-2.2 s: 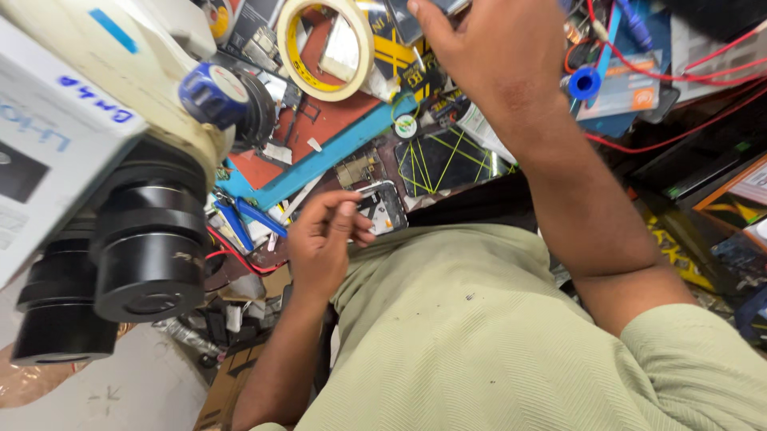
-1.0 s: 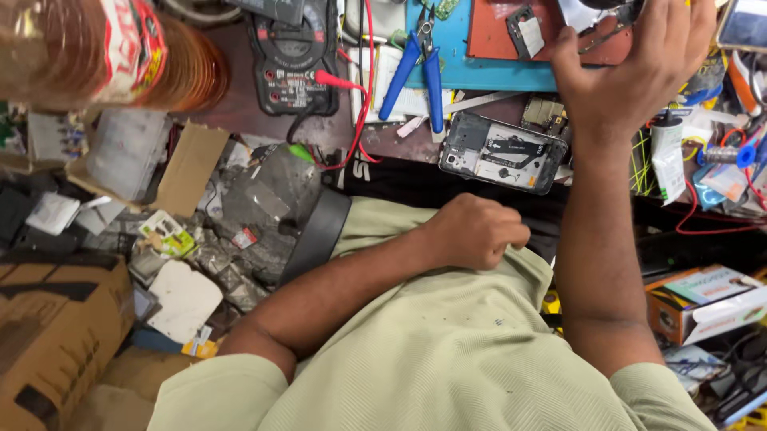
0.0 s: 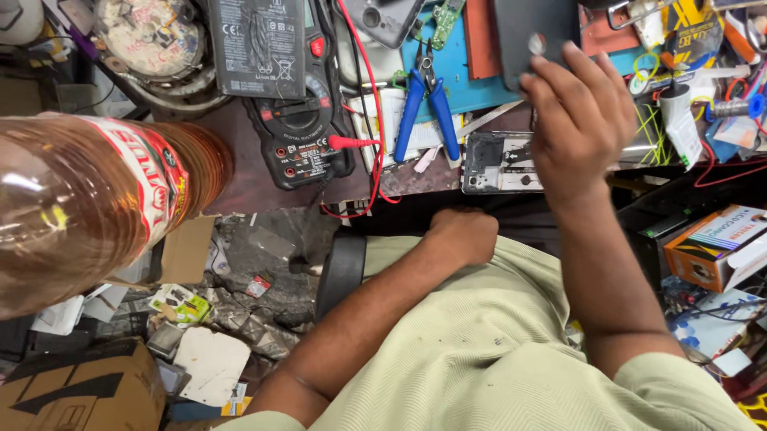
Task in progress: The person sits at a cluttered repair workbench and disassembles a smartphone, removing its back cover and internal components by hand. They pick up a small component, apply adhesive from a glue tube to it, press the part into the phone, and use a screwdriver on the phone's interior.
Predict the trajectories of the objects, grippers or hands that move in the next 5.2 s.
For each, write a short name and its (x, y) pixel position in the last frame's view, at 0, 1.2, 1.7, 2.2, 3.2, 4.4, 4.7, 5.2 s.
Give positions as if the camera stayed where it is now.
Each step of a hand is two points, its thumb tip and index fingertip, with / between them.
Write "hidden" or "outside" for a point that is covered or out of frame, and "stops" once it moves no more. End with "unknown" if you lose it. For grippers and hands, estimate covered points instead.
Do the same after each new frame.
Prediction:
dark grey phone back cover: (536, 36) hidden hidden (617, 13) stops
swivel chair with black armrests: (342, 273) (342, 273) (342, 273) (342, 273) (342, 273) (344, 278) (341, 328) (608, 425)
left hand: (478, 244)/(481, 242) (478, 239)/(479, 235) (479, 239)/(482, 235) (471, 248)/(473, 244) (475, 248)/(478, 247) (330, 280)/(281, 267) (296, 339)/(273, 326) (425, 282)/(426, 259)

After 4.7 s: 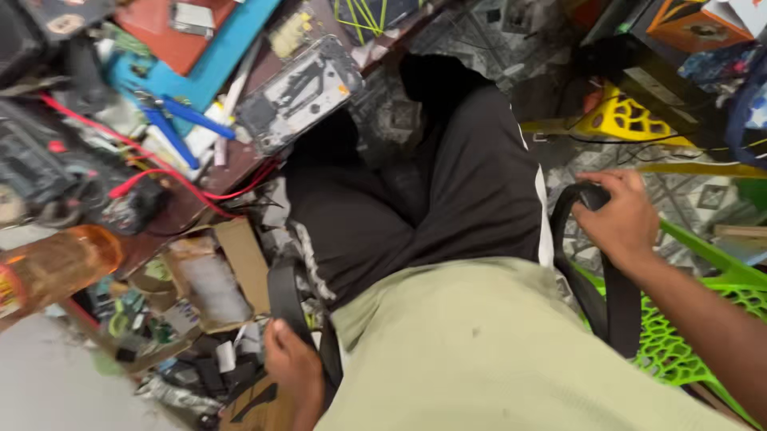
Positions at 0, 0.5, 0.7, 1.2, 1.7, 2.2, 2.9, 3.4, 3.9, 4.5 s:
swivel chair with black armrests: (288, 299) (611, 277) (597, 292) (524, 369) (503, 347) (458, 303) (496, 305) (510, 347) (557, 321) (265, 333)
left hand: (285, 319)/(275, 316) (335, 232)/(320, 213) (435, 170)/(439, 141) (477, 169)/(478, 162) (476, 138)/(482, 142) (486, 132)/(489, 136) (516, 156)/(506, 140) (495, 149)/(486, 136) (475, 150)/(469, 136) (410, 150)/(401, 140)
right hand: (579, 211)/(585, 186) (566, 210)/(570, 187) (566, 225)/(574, 204) (570, 315)/(593, 308) (565, 316)/(573, 312) (562, 309)/(566, 307) (550, 304)/(556, 303) (554, 310)/(562, 311) (564, 287)/(579, 285) (553, 196)/(579, 164)

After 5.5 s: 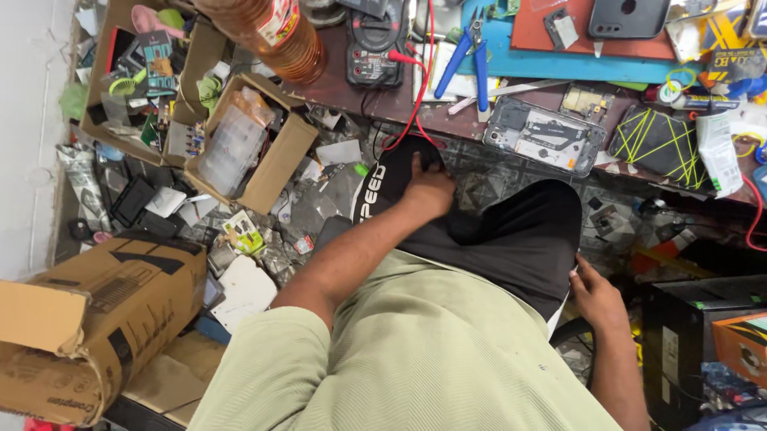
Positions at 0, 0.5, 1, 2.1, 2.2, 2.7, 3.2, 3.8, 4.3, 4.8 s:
black phone battery: (366, 5) (366, 5) outside (491, 250) (482, 247) (447, 245) (417, 251) (439, 266) (438, 286) (414, 274)
white and green glue tube: (718, 152) (718, 152) (718, 152) (718, 152) (718, 152) (718, 152) (734, 146) (532, 260) (562, 265) (654, 206)
orange glue cap with pin: hidden hidden hidden hidden hidden hidden hidden (484, 227) (477, 238) (455, 224)
left hand: (452, 190)/(453, 178) (460, 126)/(450, 124) outside (465, 243)/(463, 233) (458, 243)/(455, 232) (444, 224)/(443, 223) (433, 205)/(431, 224) (482, 216)/(494, 218) (479, 234)/(489, 234) (450, 219)/(459, 218)
right hand: (564, 263)/(575, 239) (567, 259)/(574, 230) (570, 264)/(580, 233) (516, 252)/(515, 228) (506, 257)/(509, 227) (597, 204)/(625, 191) (741, 170)/(753, 142) (555, 277)/(553, 263) (570, 269)/(557, 251) (657, 197)/(654, 191)

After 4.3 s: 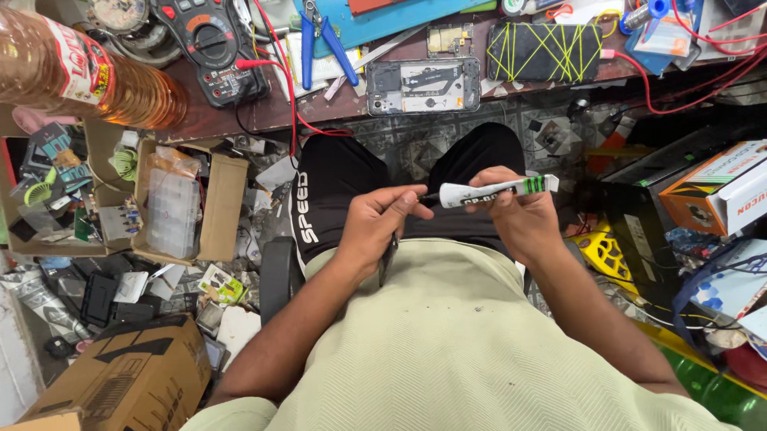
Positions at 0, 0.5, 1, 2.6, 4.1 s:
black phone battery: (387, 259) (365, 257) (360, 266) (369, 262) (367, 265)
white and green glue tube: (491, 192) (550, 104) (461, 70) (449, 83) (441, 58)
orange glue cap with pin: (411, 199) (388, 194) stops
left hand: (410, 195)/(422, 190) (381, 192)/(391, 187) (374, 199)/(385, 194) (382, 196)/(391, 191) (381, 201)/(383, 190)
right hand: (501, 192)/(486, 181) (550, 96)/(547, 90) (462, 62)/(456, 40) (441, 70)/(454, 44) (443, 36)/(441, 8)

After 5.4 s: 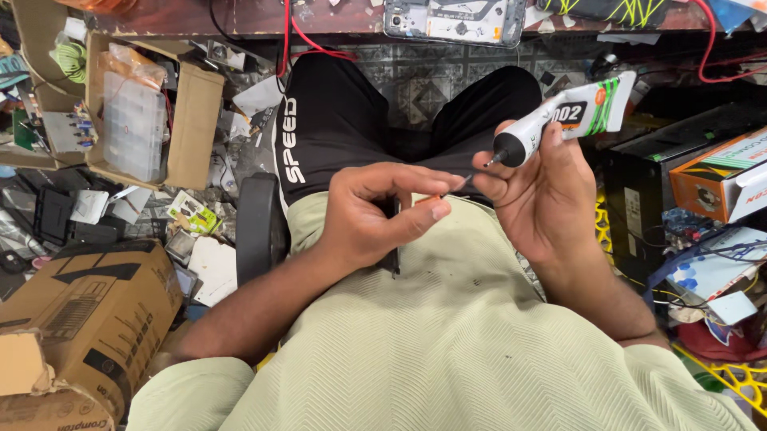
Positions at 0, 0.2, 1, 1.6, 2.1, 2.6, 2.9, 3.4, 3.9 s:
black phone battery: (392, 245) (392, 252) (386, 254) (384, 255) (383, 257) (383, 255) (384, 252) (359, 184) (388, 174)
white and green glue tube: (567, 115) (556, 114) (534, 121) (530, 120) (527, 124) (526, 124) (561, 138) (650, 2) hidden
orange glue cap with pin: (431, 200) (427, 206) (439, 194) (436, 194) (435, 197) (434, 194) (432, 192) (548, 68) hidden
left hand: (438, 207)/(440, 192) (438, 213)/(441, 200) (426, 201)/(436, 190) (423, 201)/(432, 190) (423, 204)/(432, 192) (424, 199)/(432, 190) (420, 196)/(426, 189) (334, 126)/(367, 134) (384, 166)/(381, 142)
right hand: (565, 128)/(526, 125) (557, 126)/(513, 129) (535, 133)/(507, 119) (530, 134)/(501, 121) (528, 133)/(495, 130) (527, 132)/(489, 136) (522, 155)/(523, 131) (627, 3)/outside outside

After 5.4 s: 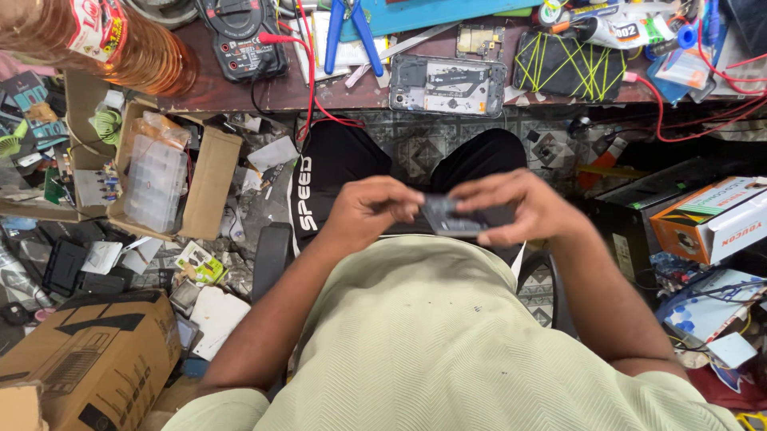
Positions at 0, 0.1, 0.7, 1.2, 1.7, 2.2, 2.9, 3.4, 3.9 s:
black phone battery: (461, 215) (472, 176) (467, 88) (456, 90) stops
left hand: (407, 208)/(415, 196) (400, 195)/(405, 178) (406, 160)/(403, 144) (432, 124)/(436, 90) (422, 122)/(427, 93) (421, 129)/(415, 67) (422, 109)/(419, 71) (424, 102)/(416, 79) (416, 109)/(412, 75)
right hand: (487, 241)/(464, 207) (490, 208)/(475, 170) (483, 120)/(471, 89) (470, 123)/(460, 95) (470, 124)/(457, 93) (468, 123)/(457, 94) (461, 116)/(456, 91) (457, 119)/(456, 92) (453, 124)/(457, 94)

